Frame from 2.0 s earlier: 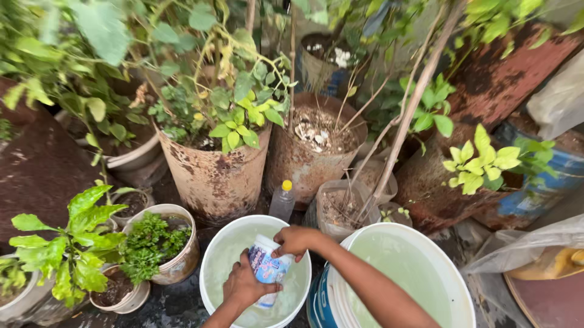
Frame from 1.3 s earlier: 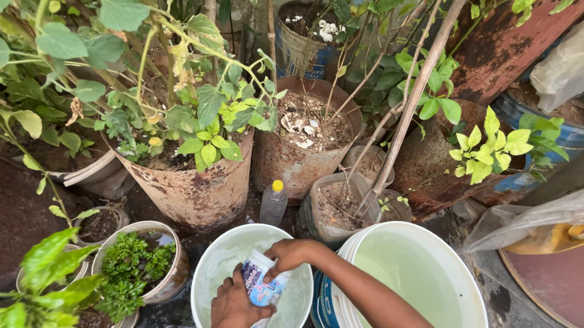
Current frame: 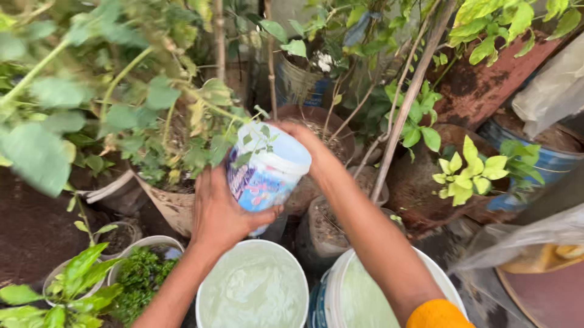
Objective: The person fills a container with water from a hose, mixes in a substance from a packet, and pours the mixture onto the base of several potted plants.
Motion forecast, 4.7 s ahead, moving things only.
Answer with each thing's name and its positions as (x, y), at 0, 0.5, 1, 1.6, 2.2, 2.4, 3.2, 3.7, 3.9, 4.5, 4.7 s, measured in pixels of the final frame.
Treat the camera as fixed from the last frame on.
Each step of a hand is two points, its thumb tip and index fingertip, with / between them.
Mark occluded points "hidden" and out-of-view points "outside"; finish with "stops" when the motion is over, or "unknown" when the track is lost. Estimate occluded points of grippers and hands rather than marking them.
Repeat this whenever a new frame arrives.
small white paint tub with blue and purple label: (266, 173) (309, 133) (360, 88) hidden hidden hidden hidden hidden hidden hidden hidden
left hand: (275, 207)/(227, 155) (326, 169)/(266, 95) (492, 61)/outside unknown
right hand: (276, 127)/(263, 127) (317, 83)/(308, 87) (348, 77)/(334, 73) outside outside outside outside outside outside outside outside

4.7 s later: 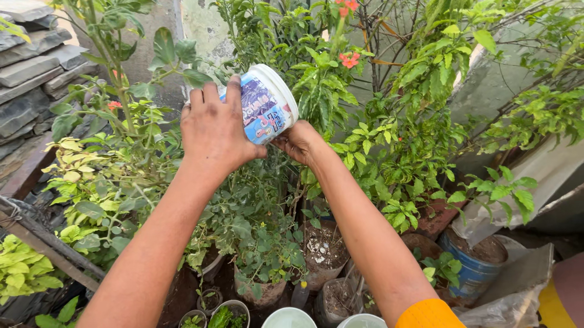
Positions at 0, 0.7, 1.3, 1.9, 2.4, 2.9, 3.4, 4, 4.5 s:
small white paint tub with blue and purple label: (257, 108) (206, 95) (238, 96) (223, 83) (190, 74) (204, 62) (237, 81) (265, 94) (270, 97)
left hand: (261, 156)/(232, 77) (215, 145)/(174, 65) (245, 142)/(213, 66) (226, 133)/(194, 49) (194, 125)/(158, 35) (210, 110)/(179, 25) (239, 128)/(218, 46) (264, 138)/(253, 60) (269, 141)/(257, 63)
right hand: (280, 122)/(271, 122) (247, 121)/(243, 117) (271, 123)/(265, 118) (257, 110)/(249, 108) (227, 102)/(219, 95) (238, 91)/(231, 84) (265, 104)/(258, 99) (289, 114)/(281, 110) (293, 121)/(289, 119)

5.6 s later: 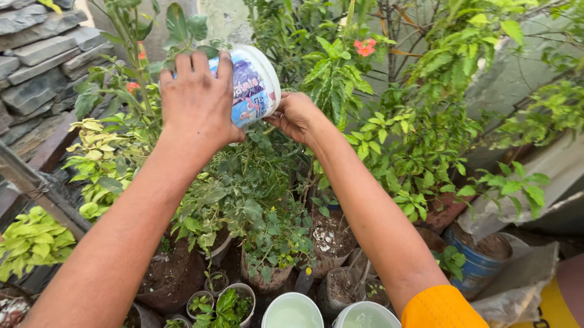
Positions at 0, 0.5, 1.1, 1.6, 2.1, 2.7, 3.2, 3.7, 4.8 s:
small white paint tub with blue and purple label: (237, 88) (295, 117) (444, 181) (475, 156) (471, 175) (460, 195) (380, 220) (313, 271) (287, 320)
left hand: (238, 138)/(219, 51) (297, 163)/(273, 87) (437, 216)/(440, 154) (461, 184)/(479, 132) (456, 198)/(477, 154) (462, 207)/(484, 176) (385, 251)/(365, 202) (318, 300)/(295, 256) outside/(280, 306)
right hand: (269, 101)/(260, 97) (321, 121)/(310, 124) (431, 172)/(421, 170) (469, 167)/(457, 163) (458, 179)/(451, 175) (454, 194)/(448, 190) (400, 206)/(393, 203) (329, 243)/(324, 243) (290, 313)/(291, 309)

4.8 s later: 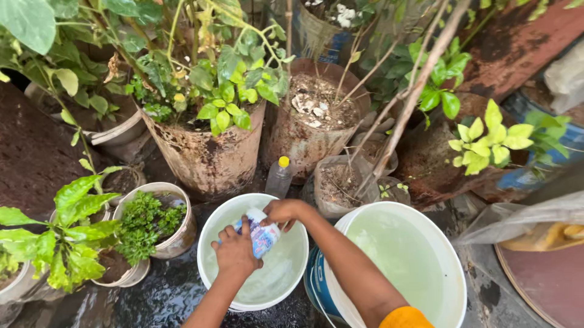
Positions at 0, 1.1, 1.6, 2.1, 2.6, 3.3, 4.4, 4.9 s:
small white paint tub with blue and purple label: (256, 235) (110, 209) (94, 207) (97, 201) (61, 206) outside outside outside
left hand: (262, 267)/(242, 216) (121, 259)/(53, 207) (104, 252)/(42, 204) (108, 244)/(48, 197) (76, 251)/outside (18, 265)/outside outside outside
right hand: (260, 227)/(263, 223) (147, 186)/(136, 181) (139, 184)/(129, 168) (142, 181)/(135, 165) (111, 179)/(100, 164) (57, 186)/(42, 171) (49, 173)/(29, 169) (48, 166)/(32, 169)

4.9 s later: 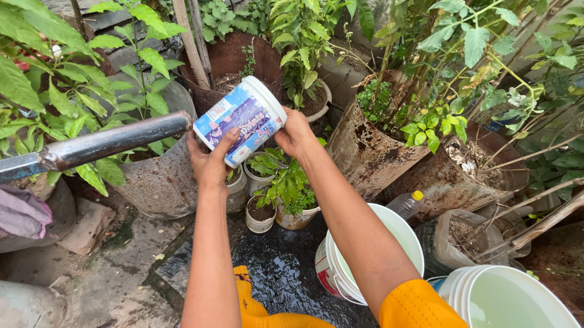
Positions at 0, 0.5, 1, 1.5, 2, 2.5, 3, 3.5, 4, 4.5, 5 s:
small white paint tub with blue and purple label: (239, 121) (240, 118) (238, 115) (238, 113) (237, 110) (237, 109) (238, 109) (229, 115) (206, 128) (201, 127) (202, 126)
left hand: (235, 134)/(192, 124) (237, 131)/(193, 120) (234, 129)/(196, 118) (231, 130)/(196, 116) (231, 131)/(193, 114) (231, 131)/(194, 113) (231, 130)/(192, 112) (219, 135)/(180, 120) (196, 147)/(151, 134) (190, 146)/(146, 135) (191, 145)/(144, 131)
right hand: (276, 107)/(266, 105) (276, 104)/(265, 101) (274, 103)/(263, 100) (273, 100)/(262, 99) (272, 99)/(260, 99) (273, 96)/(262, 95) (272, 98)/(261, 97) (263, 101)/(250, 100) (242, 117)/(230, 115) (238, 116)/(226, 114) (239, 116)/(226, 113)

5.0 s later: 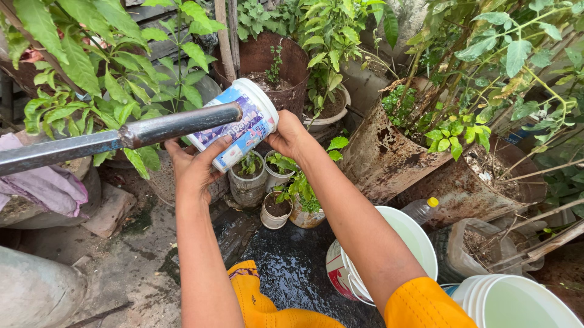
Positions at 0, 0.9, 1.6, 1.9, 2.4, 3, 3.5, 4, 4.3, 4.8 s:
small white paint tub with blue and purple label: (233, 124) (238, 133) (259, 144) (263, 143) (274, 123) (271, 112) (242, 118) (226, 120) stops
left hand: (227, 141)/(179, 126) (230, 148)/(191, 135) (250, 158)/(215, 140) (254, 159)/(219, 139) (269, 142)/(228, 119) (265, 134)/(233, 112) (232, 134)/(201, 119) (215, 137)/(177, 121) (215, 137)/(177, 119) (214, 137)/(172, 119)
right hand: (265, 117)/(254, 113) (271, 124)/(260, 123) (293, 137)/(282, 134) (296, 137)/(286, 135) (306, 120)/(295, 118) (303, 110)/(292, 108) (275, 117)/(266, 115) (262, 117)/(251, 115) stops

